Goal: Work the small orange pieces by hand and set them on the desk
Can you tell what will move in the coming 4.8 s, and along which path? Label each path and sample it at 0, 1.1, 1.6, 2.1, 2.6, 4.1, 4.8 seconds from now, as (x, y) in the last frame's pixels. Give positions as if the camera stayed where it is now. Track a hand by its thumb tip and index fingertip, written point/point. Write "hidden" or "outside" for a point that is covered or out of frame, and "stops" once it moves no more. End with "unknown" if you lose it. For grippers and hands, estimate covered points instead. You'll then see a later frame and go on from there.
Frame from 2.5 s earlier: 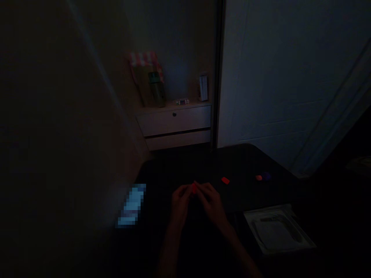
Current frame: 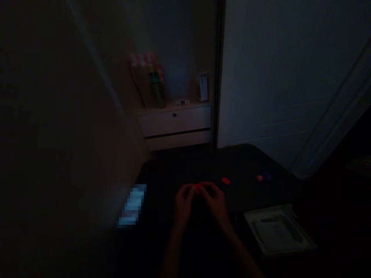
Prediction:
left hand: (195, 186)/(196, 186) (196, 186)/(197, 188) (197, 187)/(197, 187) (196, 186)/(197, 188) (197, 187)/(198, 189) (198, 189)/(199, 193) (195, 187)/(198, 190)

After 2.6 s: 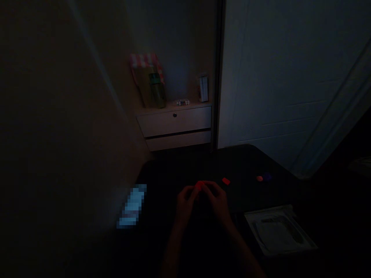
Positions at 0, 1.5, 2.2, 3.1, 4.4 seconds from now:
small orange piece: (199, 186) (199, 189) (197, 188) (197, 189) (208, 184)
left hand: (198, 188)/(199, 190) (199, 190)/(199, 194) (195, 187)/(198, 190) (196, 187)/(197, 188) (204, 199)/(204, 180)

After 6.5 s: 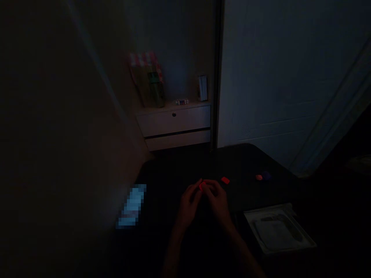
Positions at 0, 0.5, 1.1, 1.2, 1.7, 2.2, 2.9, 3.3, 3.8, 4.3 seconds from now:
left hand: (201, 191)/(202, 181) (200, 190)/(202, 184) (199, 190)/(199, 186) (198, 190)/(199, 187) (196, 189)/(196, 188) (192, 187)/(192, 186) (193, 187)/(192, 184) (193, 187)/(195, 185) (197, 189)/(198, 188) (197, 189)/(197, 184)

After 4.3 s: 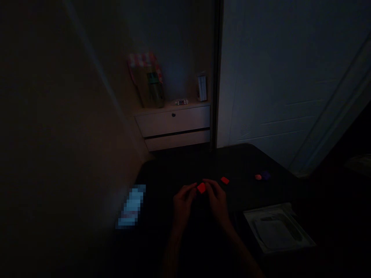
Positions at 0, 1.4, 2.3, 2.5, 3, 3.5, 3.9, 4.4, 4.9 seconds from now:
small orange piece: (202, 188) (199, 186) (197, 187) (197, 188) (192, 188) stops
right hand: (207, 183)/(203, 181) (204, 185)/(201, 181) (201, 186)/(199, 182) (199, 188)/(198, 183) (195, 193)/(192, 186) (196, 192)/(194, 191) stops

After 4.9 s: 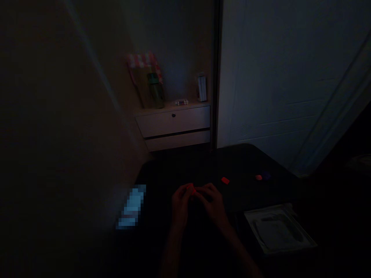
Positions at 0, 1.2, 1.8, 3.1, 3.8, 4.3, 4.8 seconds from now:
right hand: (196, 192)/(193, 190) (197, 192)/(195, 185) (198, 191)/(196, 188) (200, 191)/(197, 190) (202, 189)/(198, 188) (194, 195)/(194, 184) (196, 193)/(194, 182)

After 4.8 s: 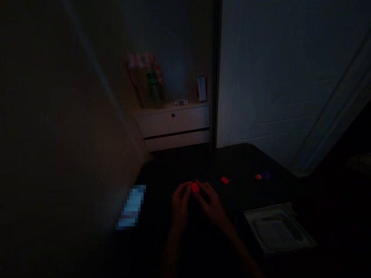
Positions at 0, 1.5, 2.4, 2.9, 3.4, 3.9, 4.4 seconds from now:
right hand: (196, 193)/(193, 181) (200, 188)/(197, 181) (196, 194)/(193, 184) (196, 193)/(194, 182) (197, 192)/(193, 189) stops

